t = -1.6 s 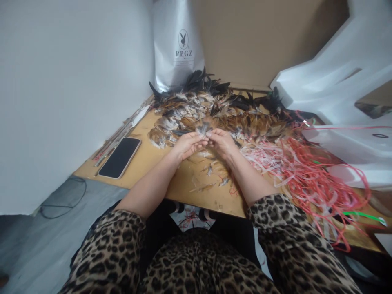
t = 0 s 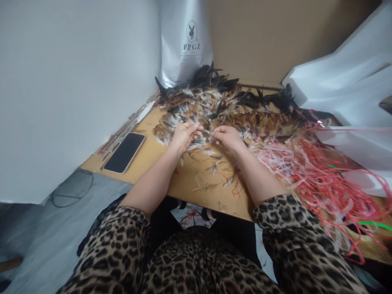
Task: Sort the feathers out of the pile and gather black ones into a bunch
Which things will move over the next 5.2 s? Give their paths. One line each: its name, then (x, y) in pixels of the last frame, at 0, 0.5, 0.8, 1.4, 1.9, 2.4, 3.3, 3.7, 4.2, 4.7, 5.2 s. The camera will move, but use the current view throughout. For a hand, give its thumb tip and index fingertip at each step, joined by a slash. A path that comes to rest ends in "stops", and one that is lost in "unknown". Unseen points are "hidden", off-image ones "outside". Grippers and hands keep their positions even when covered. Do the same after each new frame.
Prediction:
bunch of brown feathers: (196, 120) (199, 123) (198, 121) (205, 123) (204, 124) (203, 123) (203, 123) (206, 123) (207, 124) (207, 124) (202, 124)
left hand: (200, 124)/(199, 126) (204, 130)/(205, 129) (203, 128)/(202, 128) (210, 130)/(206, 135) (207, 131)/(206, 133) (207, 132)/(207, 132) (207, 131)/(207, 131) (209, 132)/(209, 133) (211, 135)/(210, 137) (212, 135)/(210, 137) (207, 132)/(209, 131)
right hand: (210, 134)/(213, 136) (212, 130)/(215, 133) (207, 133)/(211, 135) (208, 134)/(210, 134) (211, 130)/(213, 131) (214, 127)/(216, 129) (212, 131)/(213, 131) (211, 129)/(215, 132) (210, 130)/(214, 133) (210, 130)/(213, 133) (207, 135)/(207, 132)

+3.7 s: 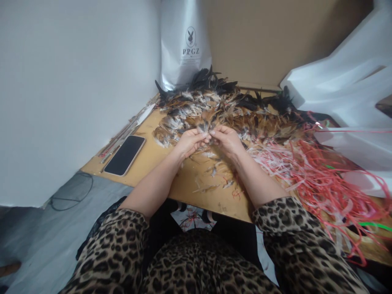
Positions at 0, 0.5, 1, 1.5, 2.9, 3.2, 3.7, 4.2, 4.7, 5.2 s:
bunch of brown feathers: (205, 126) (206, 126) (206, 127) (201, 127) (199, 123) (205, 127) (204, 126) (206, 126) (206, 127) (191, 118)
left hand: (208, 135)/(208, 135) (211, 138)/(209, 139) (211, 137)/(209, 139) (207, 134)/(208, 133) (200, 129)/(201, 129) (209, 136)/(211, 136) (207, 137)/(208, 135) (209, 136)/(210, 138) (211, 138)/(209, 141) (196, 124)/(196, 128)

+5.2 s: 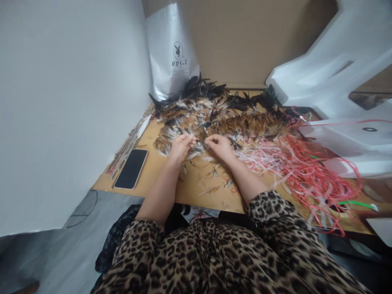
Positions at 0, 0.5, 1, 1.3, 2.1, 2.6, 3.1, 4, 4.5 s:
bunch of brown feathers: (189, 131) (186, 129) (187, 130) (192, 131) (199, 135) (201, 136) (202, 134) stops
left hand: (194, 135)/(194, 138) (190, 134)/(190, 135) (192, 135)/(192, 136) (197, 137)/(197, 140) (202, 141)/(201, 143) (205, 145)/(204, 146) (205, 143)/(205, 144) (208, 146)/(207, 147) (209, 146)/(207, 147)
right hand: (206, 141)/(206, 142) (203, 149)/(202, 149) (205, 150)/(207, 152) (209, 142)/(213, 146) (205, 142)/(206, 140) (206, 144)/(208, 144) stops

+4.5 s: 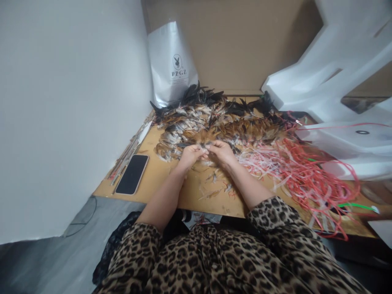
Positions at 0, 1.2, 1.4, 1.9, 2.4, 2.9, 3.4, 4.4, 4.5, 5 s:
bunch of brown feathers: (203, 140) (201, 142) (193, 133) (186, 134) (188, 134) (193, 136) (201, 140) stops
brown and white feather: hidden hidden hidden hidden (207, 151) (210, 141) hidden hidden hidden hidden
left hand: (208, 151)/(207, 152) (208, 153)/(207, 156) (198, 142)/(199, 144) (190, 138)/(191, 140) (194, 140)/(195, 143) (199, 143)/(199, 146) (205, 150)/(207, 150) stops
right hand: (206, 146)/(210, 148) (204, 148)/(206, 149) (208, 144)/(208, 145) (201, 156)/(200, 155) (207, 150)/(209, 150) (210, 145)/(215, 147) (207, 146)/(211, 148) stops

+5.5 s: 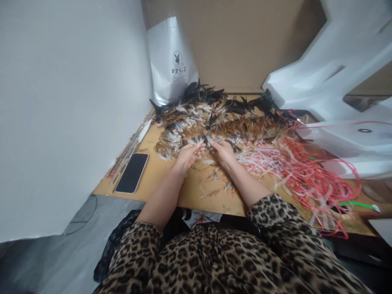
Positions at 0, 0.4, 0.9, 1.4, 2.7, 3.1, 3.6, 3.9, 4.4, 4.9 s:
bunch of brown feathers: (196, 136) (200, 138) (201, 138) (203, 138) (199, 137) (199, 137) (200, 139) (200, 140) (202, 142) (197, 137)
right hand: (210, 140)/(213, 146) (208, 142)/(211, 148) (208, 144)/(212, 149) (206, 144)/(209, 147) (205, 145)/(205, 148) (206, 144)/(206, 143) (209, 144)/(210, 143) (209, 144)/(210, 144) (209, 146)/(208, 144) (217, 135)/(209, 138)

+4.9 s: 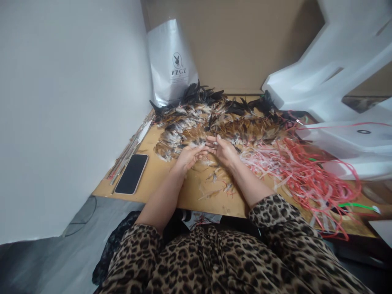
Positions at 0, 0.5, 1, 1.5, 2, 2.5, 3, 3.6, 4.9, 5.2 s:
left hand: (203, 147)/(206, 147) (207, 149)/(209, 148) (202, 146)/(204, 146) (204, 147)/(206, 147) (208, 150)/(208, 151) (203, 153)/(205, 156) (206, 151)/(208, 154) (208, 151)/(208, 154) (207, 150)/(207, 151) (204, 146)/(206, 146)
right hand: (217, 136)/(209, 139) (209, 142)/(207, 147) (212, 142)/(208, 139) (208, 146)/(208, 146) (207, 146)/(209, 146) (204, 150)/(203, 147) (206, 147)/(207, 147) (206, 148)/(208, 151) (207, 147)/(208, 144) (205, 151)/(205, 141)

